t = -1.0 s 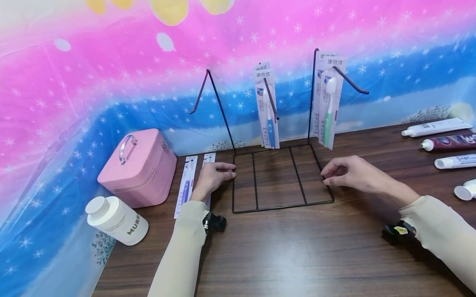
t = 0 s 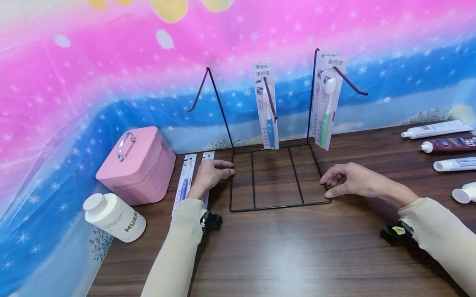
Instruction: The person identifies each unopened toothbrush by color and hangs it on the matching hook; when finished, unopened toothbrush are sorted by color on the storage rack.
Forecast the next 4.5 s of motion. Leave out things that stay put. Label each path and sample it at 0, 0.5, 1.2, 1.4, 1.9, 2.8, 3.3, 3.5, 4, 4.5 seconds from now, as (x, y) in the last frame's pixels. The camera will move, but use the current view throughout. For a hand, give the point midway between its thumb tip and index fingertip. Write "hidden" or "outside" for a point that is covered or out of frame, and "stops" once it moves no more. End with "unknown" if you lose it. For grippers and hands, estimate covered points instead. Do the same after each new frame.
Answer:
packaged purple toothbrush: (205, 177) (205, 177) (203, 181) (204, 182) (200, 183) (212, 155) (217, 135) (217, 129) (213, 125) (210, 120)
left hand: (229, 166) (212, 150) (204, 162) (204, 163) (203, 161) (212, 131) (215, 114) (213, 110) (205, 106) (202, 105)

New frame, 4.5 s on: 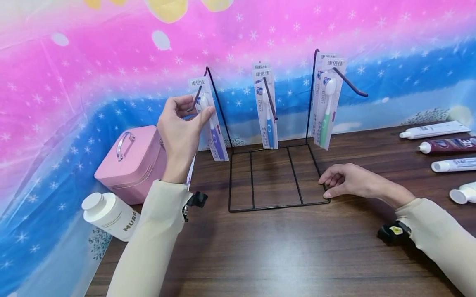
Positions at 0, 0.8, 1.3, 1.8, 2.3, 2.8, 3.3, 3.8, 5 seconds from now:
packaged purple toothbrush: (210, 120) (214, 111) stops
packaged purple toothbrush: (190, 175) (190, 175) (190, 175) (190, 175) (181, 184) (184, 183) (186, 176) (179, 175) (195, 138)
left hand: (202, 105) (203, 99) (196, 125) (188, 145) (187, 158) (187, 163) (189, 160) (183, 145) (206, 113)

